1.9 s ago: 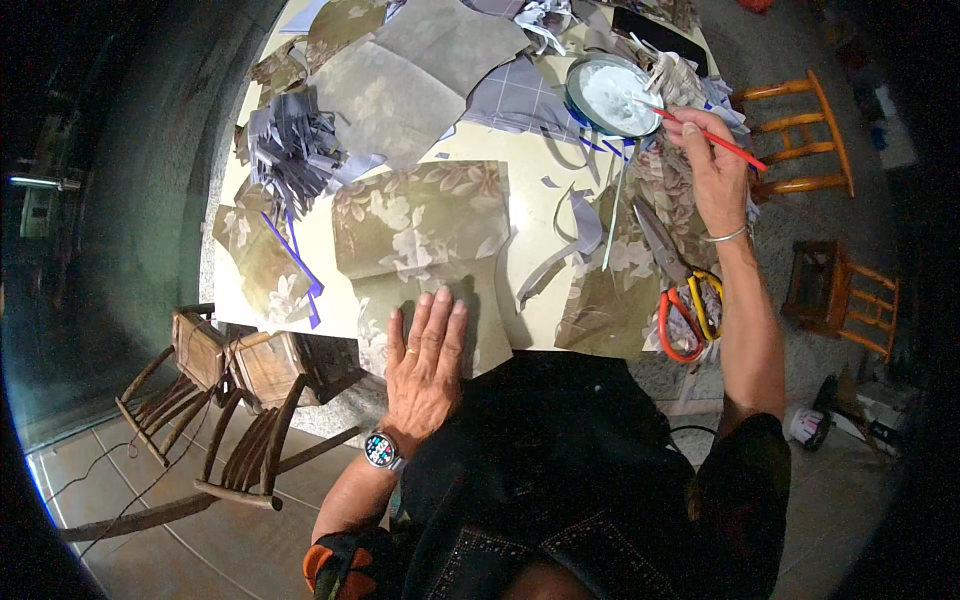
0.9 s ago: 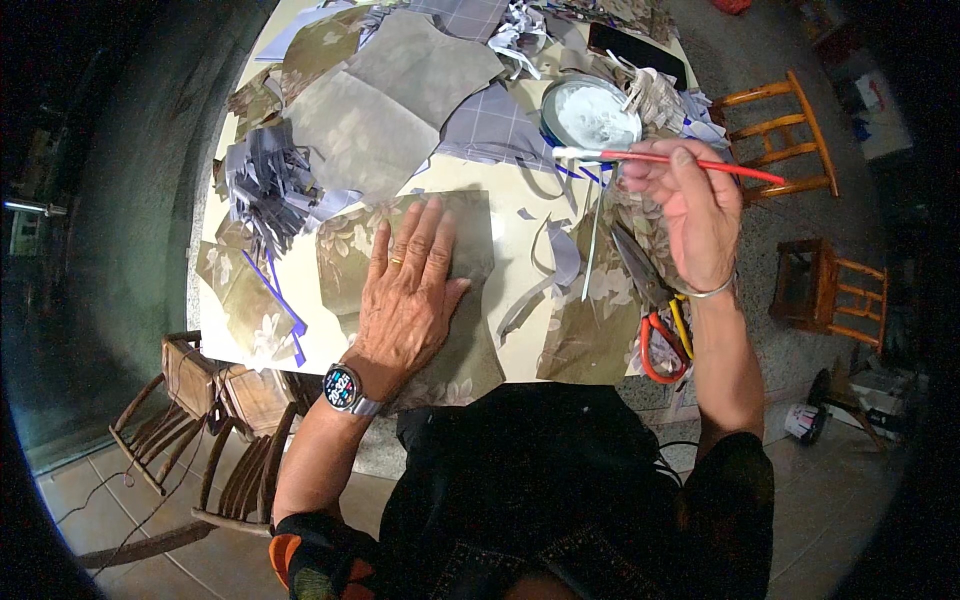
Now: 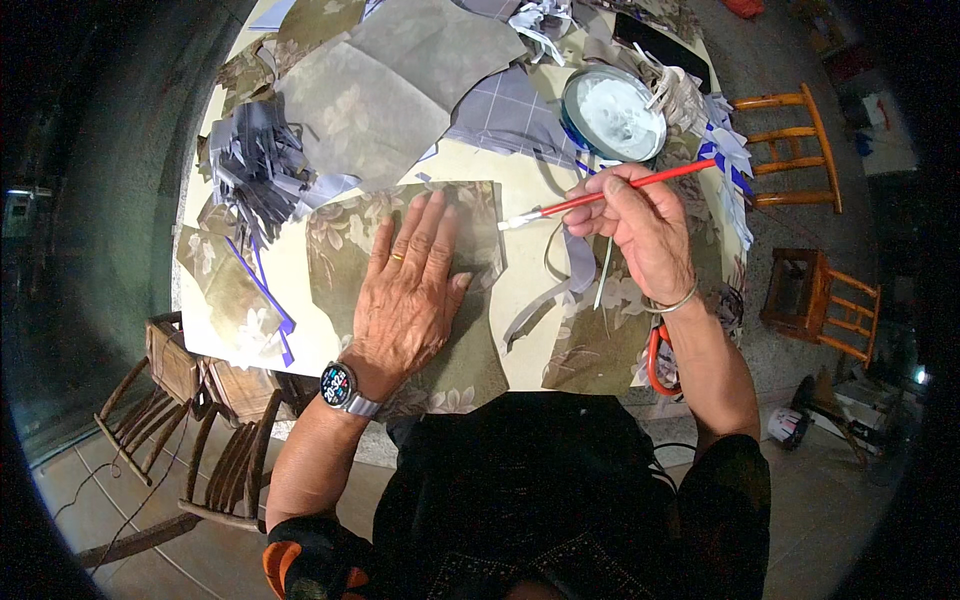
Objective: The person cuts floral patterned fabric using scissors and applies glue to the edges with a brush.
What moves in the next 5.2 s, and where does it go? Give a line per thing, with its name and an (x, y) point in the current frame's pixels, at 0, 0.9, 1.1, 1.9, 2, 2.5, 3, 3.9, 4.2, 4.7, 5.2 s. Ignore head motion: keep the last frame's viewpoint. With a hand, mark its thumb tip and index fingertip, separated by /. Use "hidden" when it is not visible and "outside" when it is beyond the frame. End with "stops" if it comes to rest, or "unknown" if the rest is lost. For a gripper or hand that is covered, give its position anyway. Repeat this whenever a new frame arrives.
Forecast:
red-handled glue brush: (607, 193) (607, 178) (607, 177) (611, 193) (612, 204) (609, 239) (613, 252) (613, 280) (630, 269) (600, 220) (600, 239)
right hand: (616, 179)/(589, 183) (606, 169)/(580, 169) (607, 164)/(580, 167) (599, 193)/(578, 193) (598, 203)/(577, 204) (597, 238)/(578, 237) (604, 250)/(585, 249) (606, 283)/(590, 284) (623, 270)/(605, 272) (584, 220)/(567, 217) (584, 237)/(569, 236)

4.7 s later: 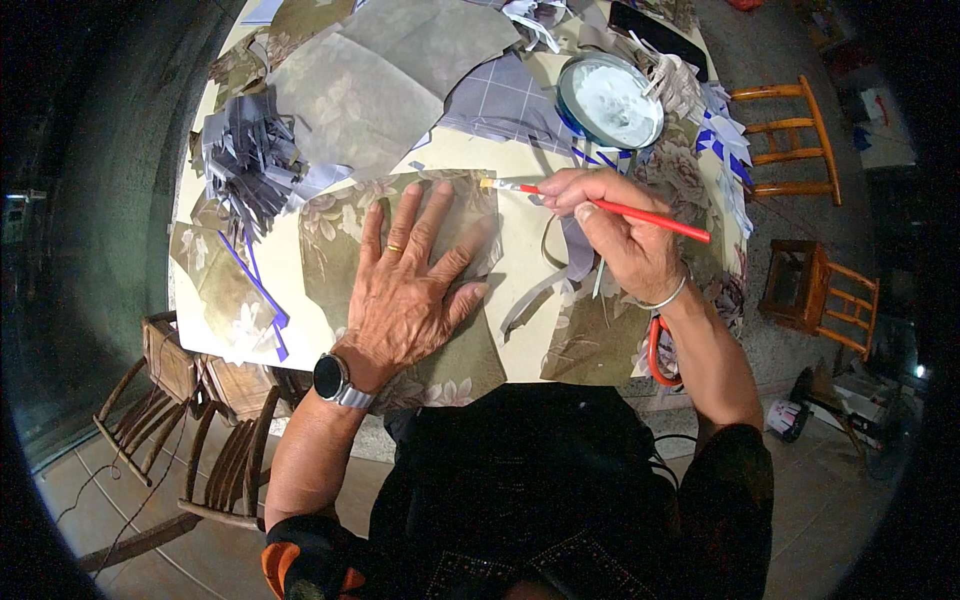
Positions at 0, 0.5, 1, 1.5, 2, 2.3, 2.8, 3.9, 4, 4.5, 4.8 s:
red-handled glue brush: (597, 204) (599, 222) (609, 229) (618, 275) (644, 207) (594, 171) stops
left hand: (483, 288)/(486, 223) (462, 283)/(486, 239) (464, 282)/(478, 232) (465, 284)/(482, 241) (462, 282)/(470, 240) (464, 281)/(472, 240) (461, 279)/(471, 237) (467, 285)/(495, 249) (466, 285)/(494, 249) (467, 285)/(489, 244) (470, 286)/(490, 236)
right hand: (581, 206)/(564, 204) (581, 224)/(566, 223) (589, 225)/(574, 221) (604, 269)/(587, 259) (652, 221)/(636, 183) (662, 215)/(642, 174) (548, 265)/(525, 221) (541, 292)/(525, 229) (540, 293)/(525, 230) (529, 302)/(524, 223) (522, 299)/(518, 220)

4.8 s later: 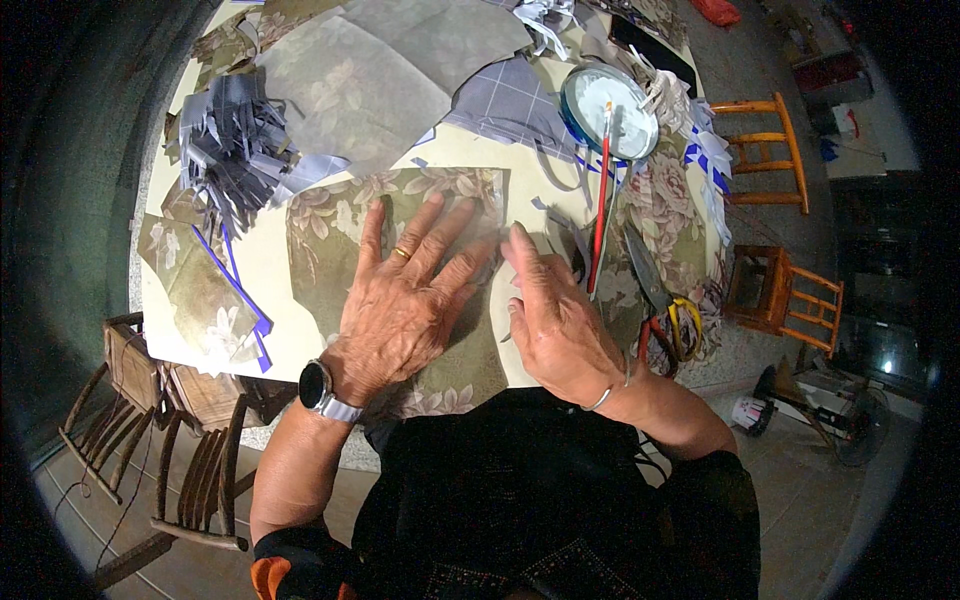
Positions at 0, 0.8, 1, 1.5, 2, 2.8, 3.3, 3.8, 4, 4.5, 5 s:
right hand: (520, 304)/(523, 224) (542, 268)/(537, 204) (540, 269)/(528, 199) (531, 260)/(519, 192) (524, 243)/(513, 170) (519, 234)/(504, 159) (517, 236)/(515, 163) (519, 233)/(511, 160) (540, 232)/(527, 156) (531, 276)/(509, 208) (549, 280)/(525, 205)

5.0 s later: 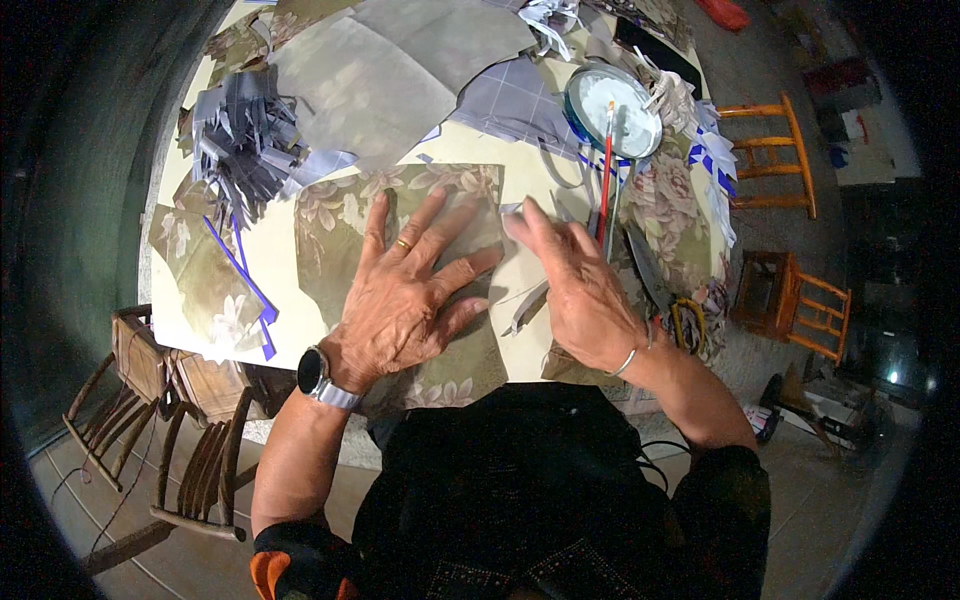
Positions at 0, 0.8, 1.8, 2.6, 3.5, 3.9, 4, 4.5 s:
olive floral garment-shaped fabric piece: (405, 276) (404, 276) (404, 277) (402, 282) (401, 290) (392, 324) (392, 285) (402, 279)
left hand: (481, 305)/(496, 255) (485, 313)/(496, 252) (498, 314)/(503, 251) (501, 318)/(509, 247) (361, 392)/(388, 362) (246, 389)/(247, 341) (224, 282)/(237, 252) (286, 179)/(286, 148)
right hand: (552, 277)/(528, 201) (555, 293)/(523, 236) (523, 244)/(508, 190) (529, 244)/(508, 187) (580, 298)/(551, 275) (595, 295)/(568, 272) (603, 287)/(577, 264) (594, 288)/(568, 264)

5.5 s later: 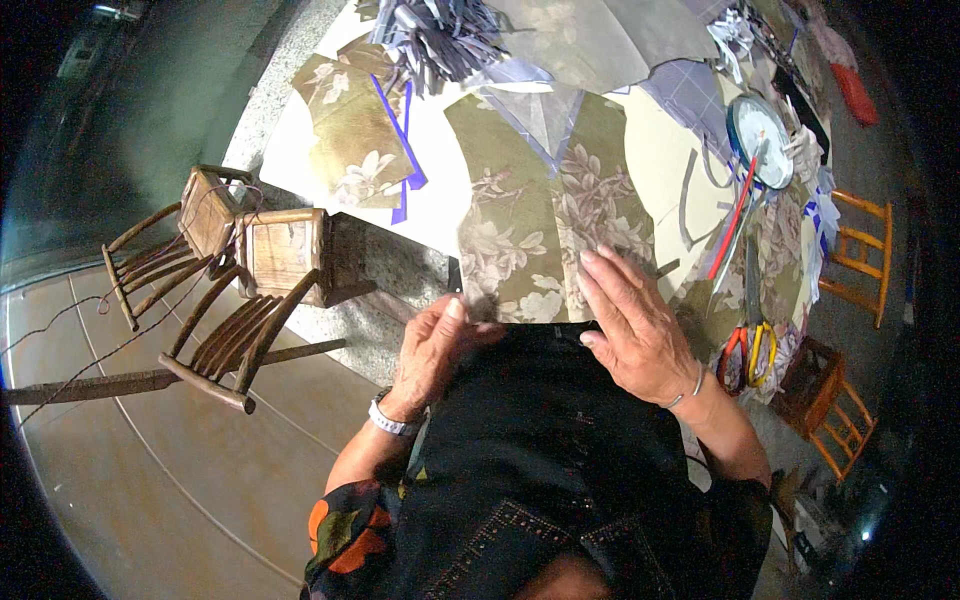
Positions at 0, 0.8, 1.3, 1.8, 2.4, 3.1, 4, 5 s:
olive floral garment-shaped fabric piece: (552, 213) (551, 210) (547, 209) (550, 209) (562, 201) (576, 215) stops
scissors with orange and yellow handles: (749, 322) (749, 322) (749, 322) (749, 322) (747, 323) (748, 324) (687, 410) (638, 403)
left hand: (455, 302)/(478, 309) (445, 294)/(481, 314) (410, 281)/(498, 303) (482, 284)/(504, 299) (526, 307)/(533, 326) (554, 318)/(557, 331) (523, 287)/(564, 311) (531, 291)/(586, 328)
right hand: (591, 339)/(584, 275) (597, 333)/(596, 271) (640, 315)/(633, 294) (668, 325)/(666, 300) (742, 347)/(760, 316) (742, 356)/(769, 307) (678, 461)/(681, 400) (632, 432)/(627, 401)

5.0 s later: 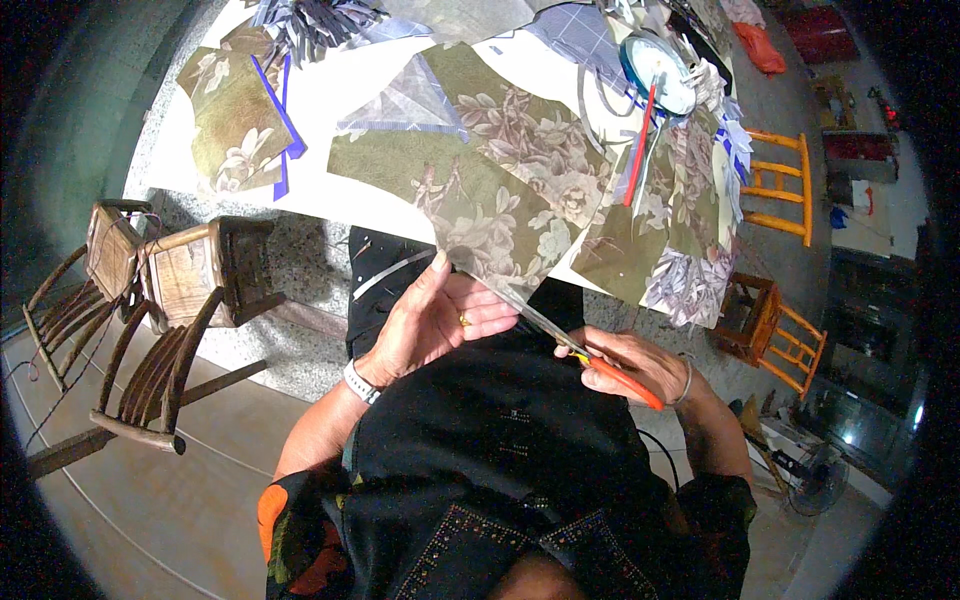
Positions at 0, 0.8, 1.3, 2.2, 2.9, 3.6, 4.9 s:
olive floral garment-shaped fabric piece: (474, 168) (472, 166) (470, 175) (465, 164) (468, 152) (454, 194) (452, 193)
scissors with orange and yellow handles: (578, 351) (577, 350) (581, 354) (560, 344) (551, 342) (571, 360) (560, 352)
left hand: (434, 252)/(502, 284) (429, 248)/(503, 279) (448, 252)/(474, 273) (409, 231)/(507, 263) (403, 236)/(521, 275) (441, 262)/(459, 282) (428, 251)/(450, 278)
right hand: (580, 383)/(565, 352) (579, 380)/(571, 355) (585, 384)/(568, 360) (564, 378)/(544, 349) (547, 375)/(541, 344) (580, 391)/(567, 367) (562, 383)/(562, 360)

